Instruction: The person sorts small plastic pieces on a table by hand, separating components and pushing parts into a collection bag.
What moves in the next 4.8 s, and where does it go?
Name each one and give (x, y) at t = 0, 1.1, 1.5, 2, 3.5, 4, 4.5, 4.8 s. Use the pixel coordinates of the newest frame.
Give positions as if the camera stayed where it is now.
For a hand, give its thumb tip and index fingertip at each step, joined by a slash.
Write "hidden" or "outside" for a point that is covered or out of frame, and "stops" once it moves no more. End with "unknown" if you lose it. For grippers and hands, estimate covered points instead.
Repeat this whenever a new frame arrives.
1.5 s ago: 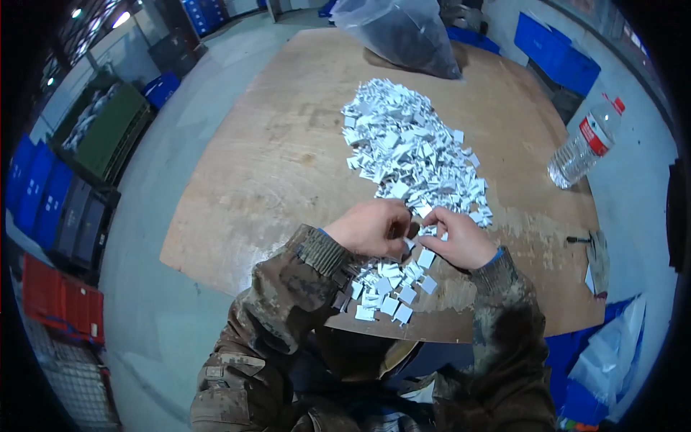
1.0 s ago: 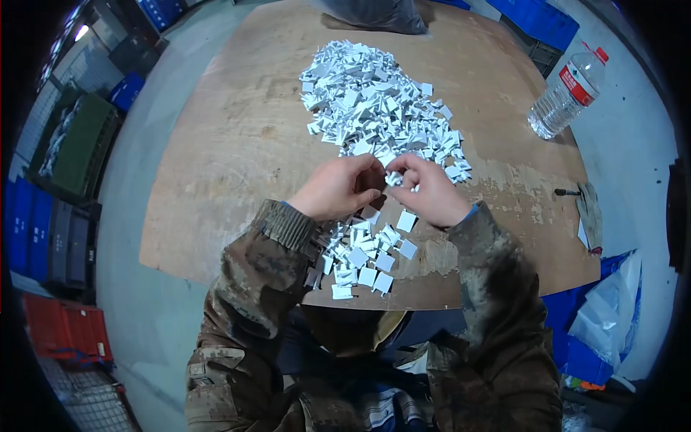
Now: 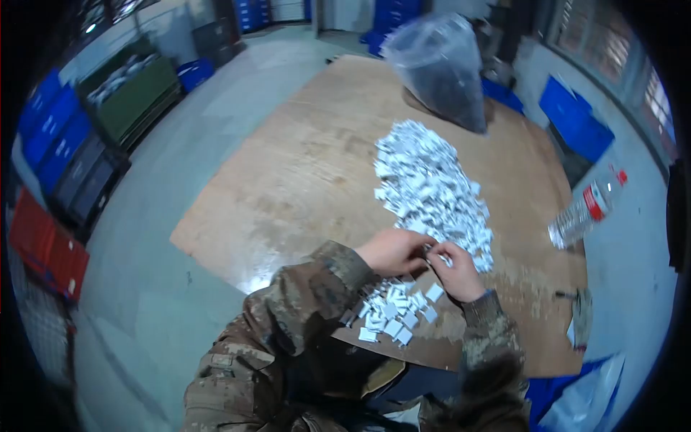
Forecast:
handful of small white plastic pieces: (444, 259) (466, 249) (472, 249) (442, 249) (449, 256) (451, 274) (441, 266) (483, 253)
left hand: (420, 263)/(430, 249) (421, 231)/(414, 239) (420, 262)/(413, 256) (421, 253)/(427, 241) (421, 240)/(419, 241) (400, 244)/(396, 238) (418, 266)/(420, 253) (421, 270)/(418, 259)
right hand: (430, 260)/(430, 259) (464, 234)/(459, 236) (463, 241)/(461, 240) (435, 256)/(438, 246) (438, 254)/(432, 250) (440, 257)/(438, 258) (429, 262)/(428, 264) (483, 235)/(476, 236)

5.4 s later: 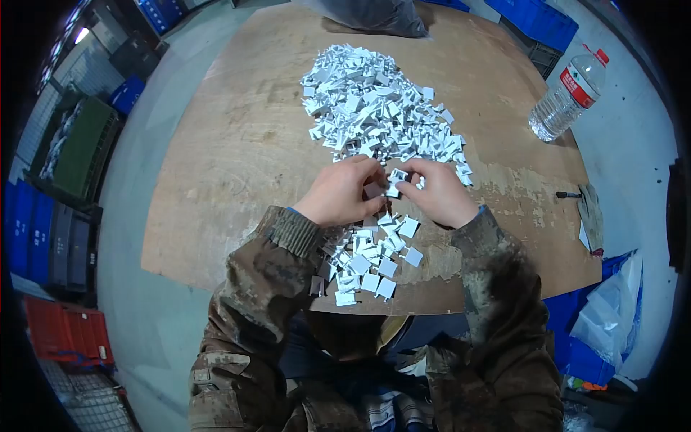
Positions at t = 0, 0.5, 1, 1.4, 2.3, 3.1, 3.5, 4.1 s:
handful of small white plastic pieces: (408, 179) (414, 202) (452, 165) (421, 191) (424, 166) (409, 180) (406, 179) (413, 184)
left hand: (383, 198)/(374, 182) (382, 183)/(382, 174) (363, 188)/(367, 178) (376, 190)/(386, 177) (373, 189)/(367, 172) (378, 185)/(375, 176) (387, 174)/(391, 168) (389, 185)/(396, 170)
right hand: (401, 180)/(400, 173) (396, 179)/(386, 191) (446, 139)/(434, 141) (406, 182)/(403, 182) (415, 169)/(419, 157) (408, 189)/(409, 171) (398, 179)/(391, 173) (404, 162)/(399, 165)

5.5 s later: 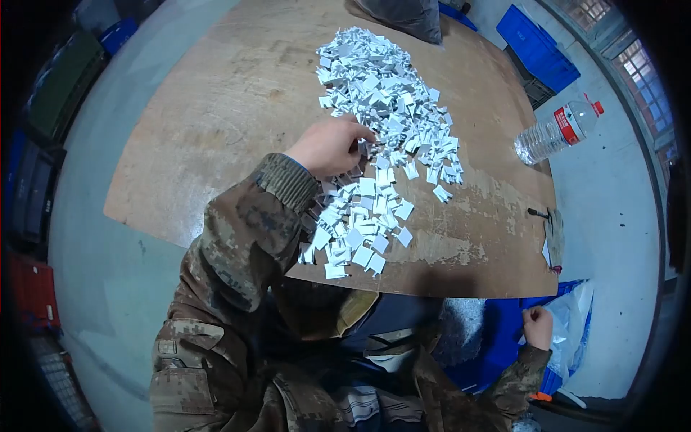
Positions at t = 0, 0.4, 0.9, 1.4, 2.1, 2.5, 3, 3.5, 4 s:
handful of small white plastic pieces: hidden hidden (414, 160) (393, 162) (410, 158) (473, 166) (424, 176) (412, 163) (411, 168)
left hand: (357, 147)/(360, 142) (370, 163)/(370, 156) (371, 160)/(368, 155) (370, 144)/(363, 147) (378, 158)/(384, 153) (379, 169)/(394, 159) (381, 170)/(388, 160) (375, 165)/(384, 153) (380, 153)/(381, 140)
right hand: (524, 316)/(527, 316) (408, 170)/(407, 157) (400, 168)/(396, 161) (382, 163)/(382, 150) (411, 141)/(398, 142) (469, 154)/(461, 148) (409, 188)/(412, 173) (404, 171)/(408, 160) (396, 177)/(396, 168)

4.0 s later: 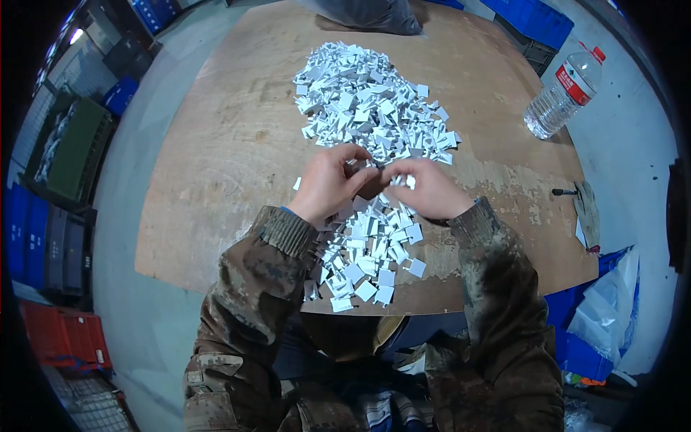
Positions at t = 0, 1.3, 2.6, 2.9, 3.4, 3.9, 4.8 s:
handful of small white plastic pieces: (404, 181) (407, 174) (400, 167) (400, 172) (401, 175) (400, 169) (398, 167)
left hand: (367, 173)/(365, 159) (370, 191)/(372, 189) (369, 172)/(377, 145) (368, 168)/(374, 142) (375, 170)/(375, 166) (369, 167)/(368, 164) (354, 182)/(349, 173)
right hand: (389, 195)/(388, 184) (390, 173)/(391, 163) (396, 156)/(385, 152) (393, 155)/(383, 151) (391, 155)/(383, 151) (389, 161)/(386, 149) (392, 170)/(383, 154)

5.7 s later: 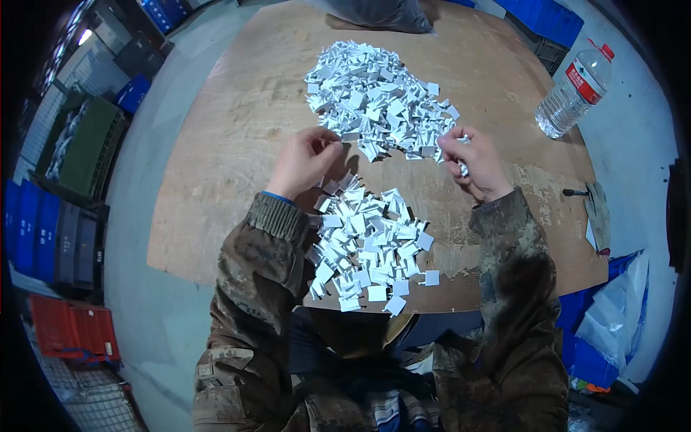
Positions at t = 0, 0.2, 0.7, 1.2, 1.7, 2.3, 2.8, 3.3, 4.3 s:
handful of small white plastic pieces: (461, 154) (482, 141) (425, 175) (416, 181) (412, 172) (451, 156) (455, 167) (426, 170) (430, 175)
left hand: (333, 149)/(332, 151) (360, 170)/(360, 170) (345, 161)/(348, 160) (355, 197)/(360, 189) (363, 193)/(366, 182) (376, 201)/(383, 185) (374, 191)/(383, 165) (384, 192)/(380, 183) (381, 183)/(375, 184)
right hand: (449, 141)/(448, 138) (465, 147)/(468, 147) (417, 175)/(415, 170) (403, 180)/(400, 169) (390, 182)/(388, 179) (444, 161)/(436, 155) (430, 164)/(425, 164) (419, 178)/(415, 174) (418, 159)/(411, 156)

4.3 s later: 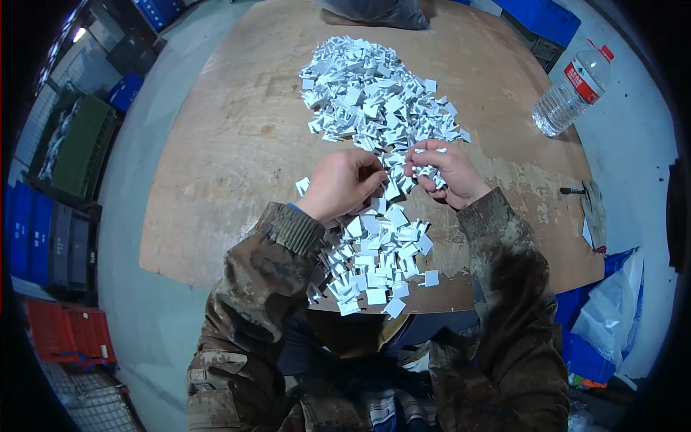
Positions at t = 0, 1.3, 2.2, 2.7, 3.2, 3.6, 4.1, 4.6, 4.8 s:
handful of small white plastic pieces: (429, 173) (445, 150) (438, 156) (406, 168) (425, 170) (414, 171) (441, 164) (414, 180) (415, 192)
white square plastic tab: hidden hidden hidden hidden (391, 175) (383, 172) (340, 139) hidden hidden
left hand: (379, 181)/(372, 182) (381, 171)/(383, 160) (374, 177)/(369, 167) (383, 185)/(378, 174) (382, 190)/(369, 184) (396, 177)/(390, 166) (348, 155)/(352, 146) (361, 191)/(375, 181) (359, 205)/(375, 197)
right hand: (417, 157)/(409, 154) (434, 148)/(428, 146) (425, 147)/(419, 145) (395, 168)/(397, 162) (414, 157)/(408, 153) (397, 174)/(384, 167) (431, 142)/(418, 135) (406, 186)/(404, 184) (403, 202)/(398, 196)

